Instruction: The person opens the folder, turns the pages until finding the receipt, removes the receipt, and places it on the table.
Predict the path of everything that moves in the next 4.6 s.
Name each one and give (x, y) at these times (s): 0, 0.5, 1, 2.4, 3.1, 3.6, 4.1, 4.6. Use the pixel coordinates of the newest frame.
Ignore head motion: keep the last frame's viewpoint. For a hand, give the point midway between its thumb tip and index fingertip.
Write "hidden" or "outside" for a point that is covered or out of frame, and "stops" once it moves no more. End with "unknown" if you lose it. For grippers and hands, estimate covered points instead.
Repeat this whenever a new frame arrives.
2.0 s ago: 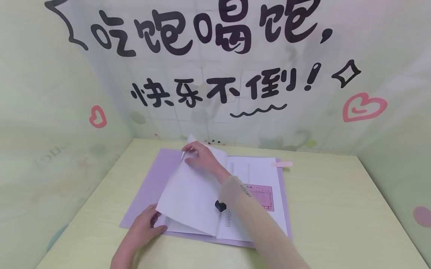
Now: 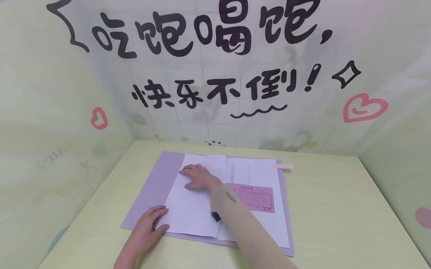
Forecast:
right hand: (177, 179) (177, 179) (185, 167) (262, 186) (264, 199) (263, 200) (262, 195) (267, 191)

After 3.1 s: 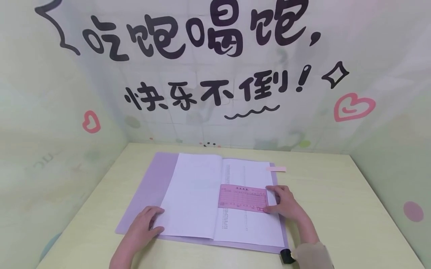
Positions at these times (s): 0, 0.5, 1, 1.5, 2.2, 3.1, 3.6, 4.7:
pink receipt: (243, 198) (243, 197) (242, 196) (245, 195) (267, 191) (314, 188) (311, 193) (310, 193)
right hand: (259, 199) (258, 199) (257, 195) (262, 190) (284, 187) (332, 187) (328, 190) (327, 190)

